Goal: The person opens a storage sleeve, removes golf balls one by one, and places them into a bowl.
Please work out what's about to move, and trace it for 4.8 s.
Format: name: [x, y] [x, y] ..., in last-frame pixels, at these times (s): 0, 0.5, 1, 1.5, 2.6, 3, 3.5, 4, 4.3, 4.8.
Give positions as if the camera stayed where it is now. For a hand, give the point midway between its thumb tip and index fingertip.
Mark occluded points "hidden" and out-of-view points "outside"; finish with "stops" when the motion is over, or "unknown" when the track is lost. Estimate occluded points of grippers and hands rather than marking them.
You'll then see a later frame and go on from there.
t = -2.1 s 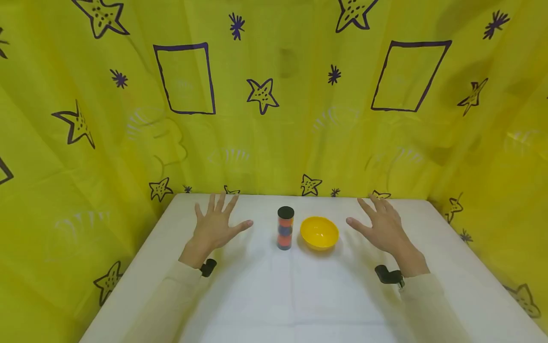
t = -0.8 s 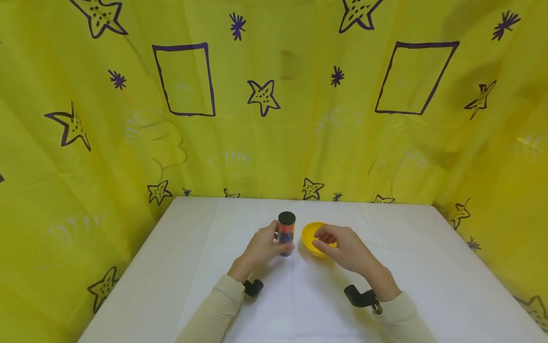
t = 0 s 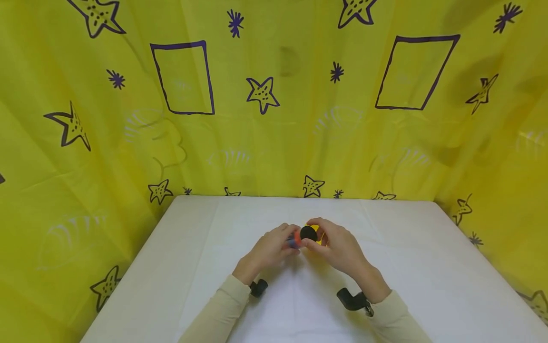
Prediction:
clear plastic tube: [296, 238] [290, 240] [289, 242] [286, 244] [271, 225] [271, 225] [272, 227] [274, 226] [279, 228] [282, 230]
black round cap: [308, 233] [310, 237] [308, 241] [306, 244] [292, 260] [293, 265] [289, 270] stops
orange golf ball: [300, 235] [298, 239] [297, 242] [295, 244] [280, 224] [280, 223] [282, 225] [284, 224] [289, 227] [293, 231]
blue golf ball: [292, 242] [288, 240] [286, 242] [283, 244] [267, 226] [268, 226] [269, 227] [271, 226] [274, 227] [277, 229]
left hand: [304, 242] [299, 244] [296, 246] [294, 248] [278, 229] [278, 229] [279, 230] [281, 229] [285, 230] [287, 232]
right hand: [309, 235] [310, 240] [311, 247] [309, 249] [297, 262] [298, 268] [300, 271] [300, 255] [307, 239] [306, 237]

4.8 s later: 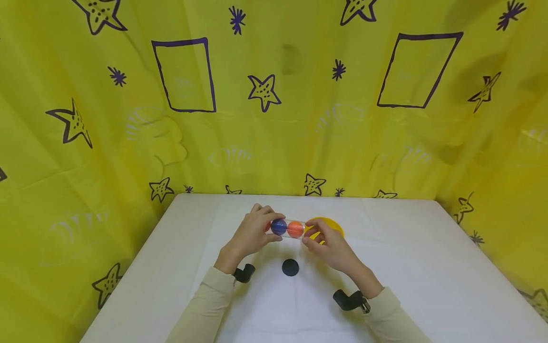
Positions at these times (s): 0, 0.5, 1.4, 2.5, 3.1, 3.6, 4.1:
orange golf ball: [295, 229] [296, 230] [308, 230] [330, 227] [321, 237] stops
blue golf ball: [278, 227] [280, 227] [289, 227] stops
right hand: [308, 235] [307, 235] [311, 233] [335, 229] [340, 232] [335, 229] [315, 235]

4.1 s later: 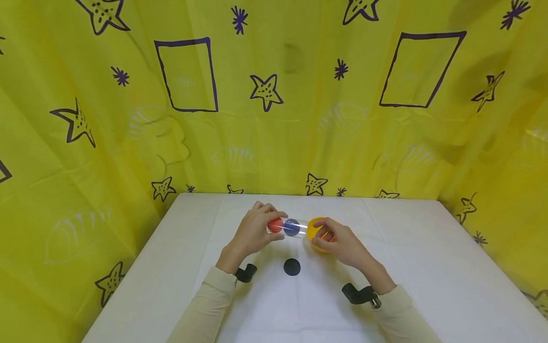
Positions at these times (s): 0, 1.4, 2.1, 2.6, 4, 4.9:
blue golf ball: [291, 227] [307, 232] [311, 232] [322, 225] [335, 231] [332, 236]
orange golf ball: [275, 225] [290, 228] stops
right hand: [317, 235] [311, 236] [314, 234] [326, 227] [340, 233] [340, 233]

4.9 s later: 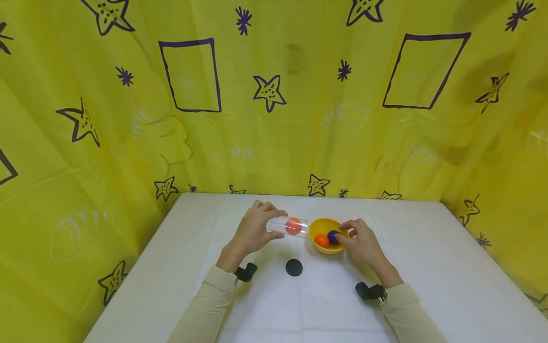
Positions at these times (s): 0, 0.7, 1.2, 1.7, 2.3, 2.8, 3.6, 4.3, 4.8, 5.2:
orange golf ball: [293, 226] [293, 226] [296, 226] [302, 228] [304, 230] [314, 231] [329, 224] [339, 223] [339, 226] [331, 232]
right hand: [342, 234] [343, 228] [324, 232] [313, 236] [313, 235] [316, 235] [332, 227] [343, 223] stops

